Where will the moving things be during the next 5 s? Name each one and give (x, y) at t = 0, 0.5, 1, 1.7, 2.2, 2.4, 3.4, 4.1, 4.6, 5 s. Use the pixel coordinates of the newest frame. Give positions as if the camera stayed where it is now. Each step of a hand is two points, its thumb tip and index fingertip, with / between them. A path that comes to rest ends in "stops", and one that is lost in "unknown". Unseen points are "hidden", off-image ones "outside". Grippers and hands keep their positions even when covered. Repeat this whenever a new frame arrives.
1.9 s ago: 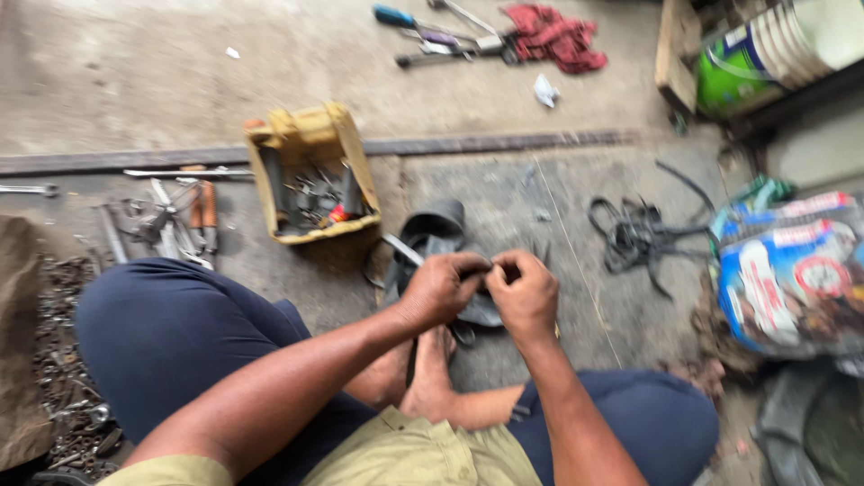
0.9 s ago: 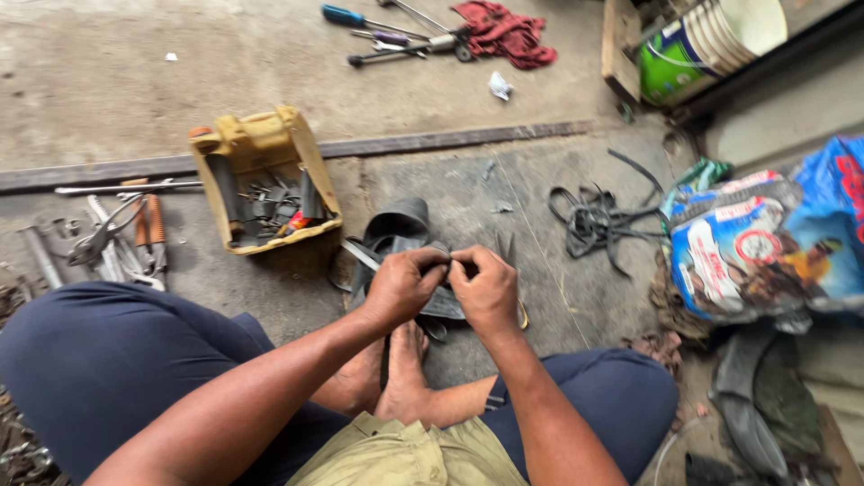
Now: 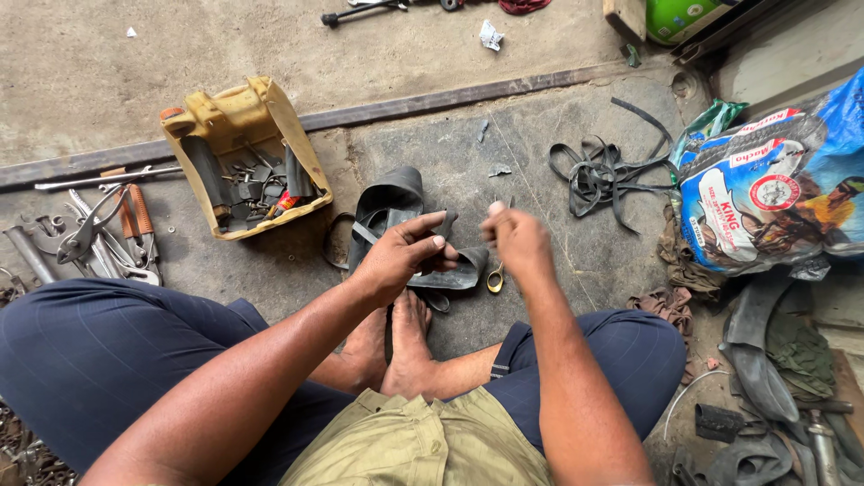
long thin black rubber strip: (447, 223) (457, 231) (497, 227) (480, 225) (464, 218) (450, 225) (460, 232) (451, 224) (514, 224) (457, 217)
left hand: (439, 238)/(448, 217) (448, 244)/(459, 226) (450, 255)/(453, 262) (448, 251)/(456, 246) (443, 240)/(453, 236) (438, 243)/(452, 216) (448, 251)/(457, 253) (441, 247)/(452, 218) (452, 258)/(455, 264) (444, 240)/(450, 214)
right hand: (499, 217)/(488, 229) (471, 208)/(462, 224) (555, 188)/(554, 194) (517, 187)/(505, 195) (522, 187)/(492, 191) (484, 200)/(470, 208) (472, 208)/(470, 211) (445, 224)/(445, 237) (593, 176)/(570, 183) (455, 211)/(452, 220)

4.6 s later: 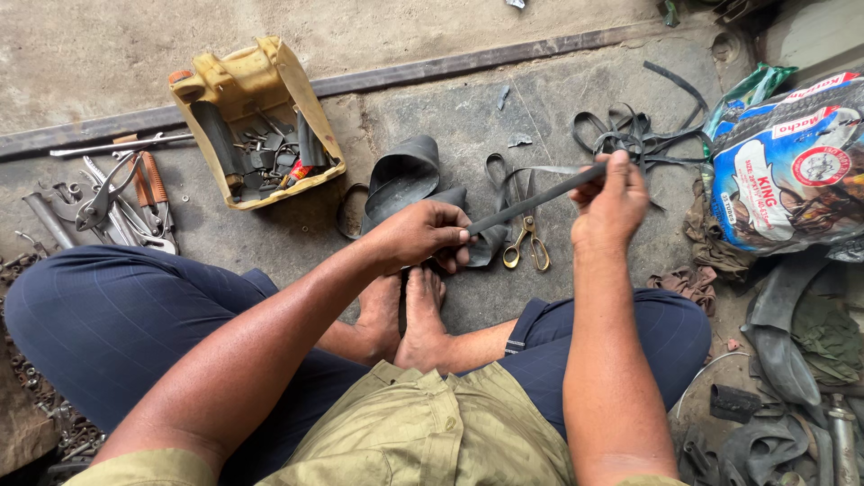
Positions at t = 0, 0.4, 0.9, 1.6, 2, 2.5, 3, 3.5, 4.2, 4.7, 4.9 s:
long thin black rubber strip: (533, 201) (473, 192) (519, 197) (477, 195) (500, 198) (486, 186) (512, 201) (570, 205) (492, 201) stops
left hand: (466, 235)/(470, 241) (458, 216)/(466, 189) (465, 229)/(466, 237) (474, 211)/(474, 212) (473, 224)/(471, 236) (458, 216)/(464, 230) (467, 230)/(468, 242) (459, 237)/(457, 245) (462, 226)/(464, 236) (469, 236)/(482, 229) (475, 230)/(482, 234)
right hand: (621, 151)/(596, 158) (471, 186)/(468, 195) (592, 151)/(578, 156) (482, 181)/(475, 192) (536, 161)/(530, 170) (552, 165)/(522, 185) (568, 150)/(554, 160) (729, 156)/(701, 154) (525, 163)/(517, 167) (521, 165)/(512, 170) (505, 166)/(494, 172)

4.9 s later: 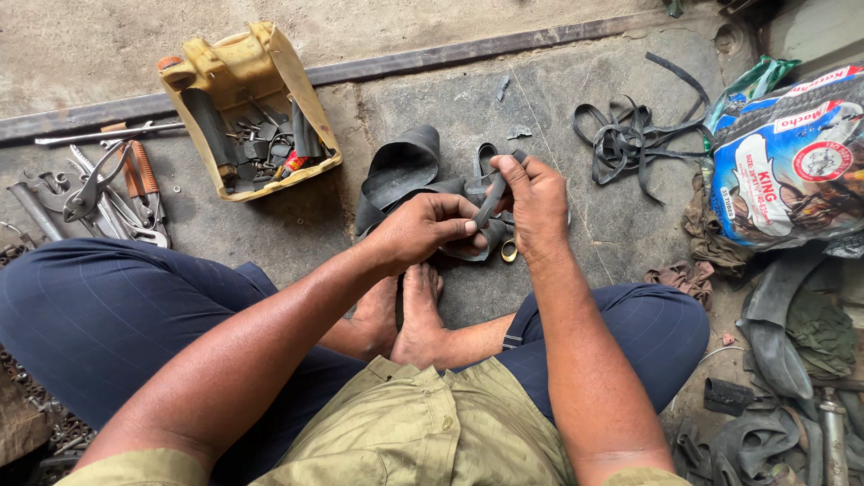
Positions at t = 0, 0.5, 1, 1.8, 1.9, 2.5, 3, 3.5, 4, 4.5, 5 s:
long thin black rubber strip: (491, 200) (455, 187) (457, 193) (457, 195) (457, 195) (459, 196) (472, 193) (446, 187) (455, 195) stops
left hand: (474, 224)/(481, 228) (453, 195)/(459, 193) (455, 204)/(460, 201) (452, 207)/(455, 202) (453, 209)/(455, 204) (452, 209)/(453, 203) (455, 219)/(457, 212) (419, 186)/(417, 167) (451, 202)/(452, 203) (446, 206)/(445, 201) (446, 207)/(447, 199)
right hand: (505, 158)/(494, 165) (464, 199)/(465, 186) (463, 201)/(466, 192) (462, 202)/(467, 199) (462, 203)/(467, 201) (461, 204)/(469, 202) (488, 190)/(492, 186) (468, 204)/(460, 195) (466, 196)/(468, 187) (456, 201)/(459, 195) (459, 198)/(463, 193)

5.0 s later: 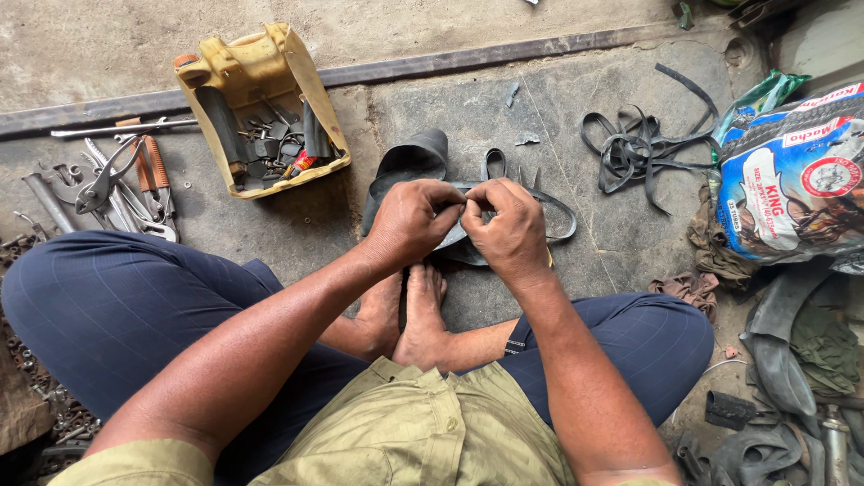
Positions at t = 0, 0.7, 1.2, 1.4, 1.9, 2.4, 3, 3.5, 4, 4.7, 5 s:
long thin black rubber strip: (466, 192) (470, 202) (467, 194) (472, 199) (486, 215) (463, 218) (476, 213) (497, 180) (498, 174) (514, 162) (510, 178)
left hand: (458, 209)/(459, 201) (467, 210)/(465, 212) (465, 207)/(469, 212) (471, 212)/(480, 213) (484, 232)/(495, 228) (457, 221)/(455, 226) (452, 213)/(453, 215) (445, 199)/(440, 196) (449, 188)/(430, 183) (433, 177)/(423, 165) (434, 195)/(440, 194)
right hand: (471, 201)/(475, 195) (482, 194)/(479, 194) (462, 204)/(467, 192) (478, 195)/(476, 196) (497, 178)/(497, 171) (469, 218)/(472, 218) (501, 220)/(499, 213) (549, 178)/(553, 178) (560, 176)/(562, 176) (595, 170)/(598, 159) (589, 176)/(586, 175)

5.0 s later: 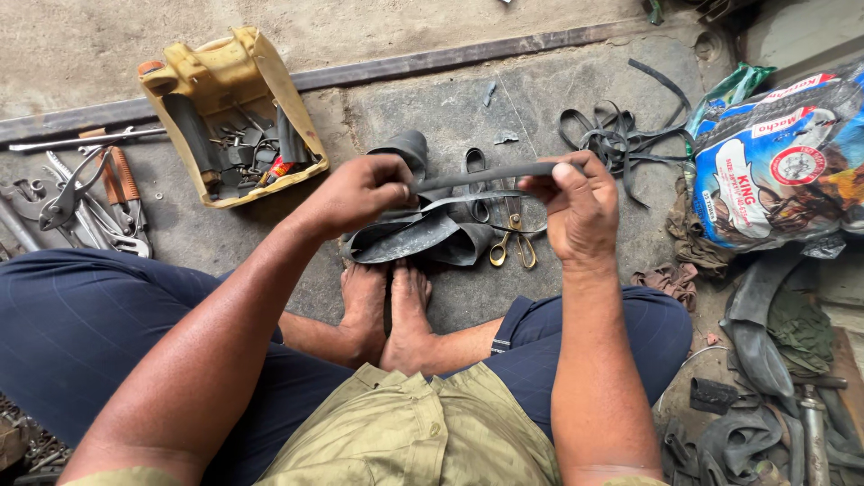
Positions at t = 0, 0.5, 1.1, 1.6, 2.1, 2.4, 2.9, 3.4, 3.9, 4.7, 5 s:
long thin black rubber strip: (483, 175) (476, 187) (438, 204) (442, 204) (442, 206) (435, 203) (443, 209) (477, 195) (438, 206) (433, 188) (438, 195)
left hand: (408, 195)/(414, 193) (441, 212)/(447, 221) (431, 217)/(434, 211) (434, 220)/(438, 213) (435, 212)/(434, 210) (430, 218)/(431, 210) (436, 227)/(439, 217) (437, 208)/(443, 202) (430, 208)/(431, 205) (429, 201)/(427, 197) (434, 209)/(433, 196)
right hand: (560, 170)/(557, 169) (517, 168)/(519, 160) (442, 210)/(444, 203) (453, 206)/(455, 205) (457, 204)/(456, 196) (441, 215)/(442, 207) (448, 215)/(449, 209) (529, 166)/(523, 181) (446, 215)/(448, 209) (440, 200)/(444, 192) (446, 204)/(450, 199)

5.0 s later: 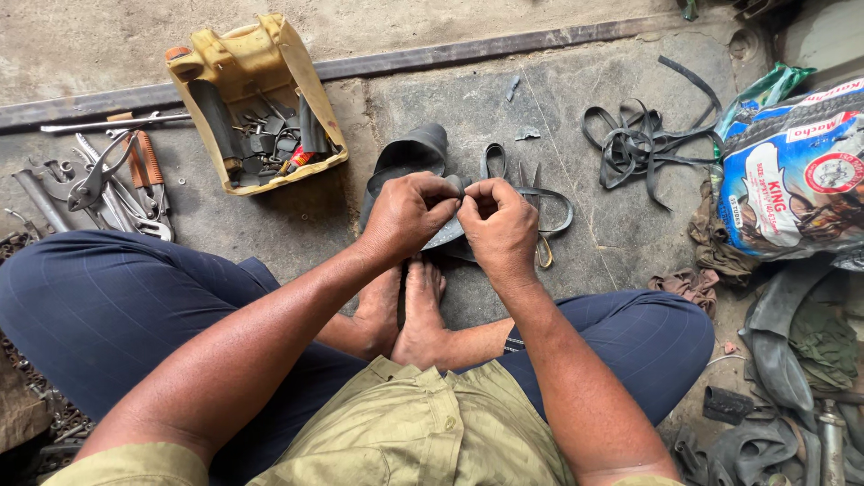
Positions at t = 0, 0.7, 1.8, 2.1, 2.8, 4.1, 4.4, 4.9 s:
long thin black rubber strip: (459, 190) (467, 192) (475, 204) (495, 199) (564, 159) (643, 177) (658, 157) (658, 157)
wide black inner tube piece: (409, 162) (409, 162) (409, 162) (409, 162) (409, 162) (427, 204) (435, 203) (442, 196)
left hand: (455, 205)/(454, 192) (463, 202)/(461, 188) (462, 217)/(445, 177) (461, 236)/(453, 224) (556, 206)/(547, 198) (407, 250)/(402, 247) (421, 208)/(431, 205) (419, 192)/(436, 165)
right hand: (467, 200)/(471, 195) (467, 200)/(471, 199) (481, 186)/(475, 191) (573, 179)/(564, 172) (612, 157)/(577, 163) (786, 125)/(824, 93) (568, 241)/(566, 216) (558, 233)/(550, 234)

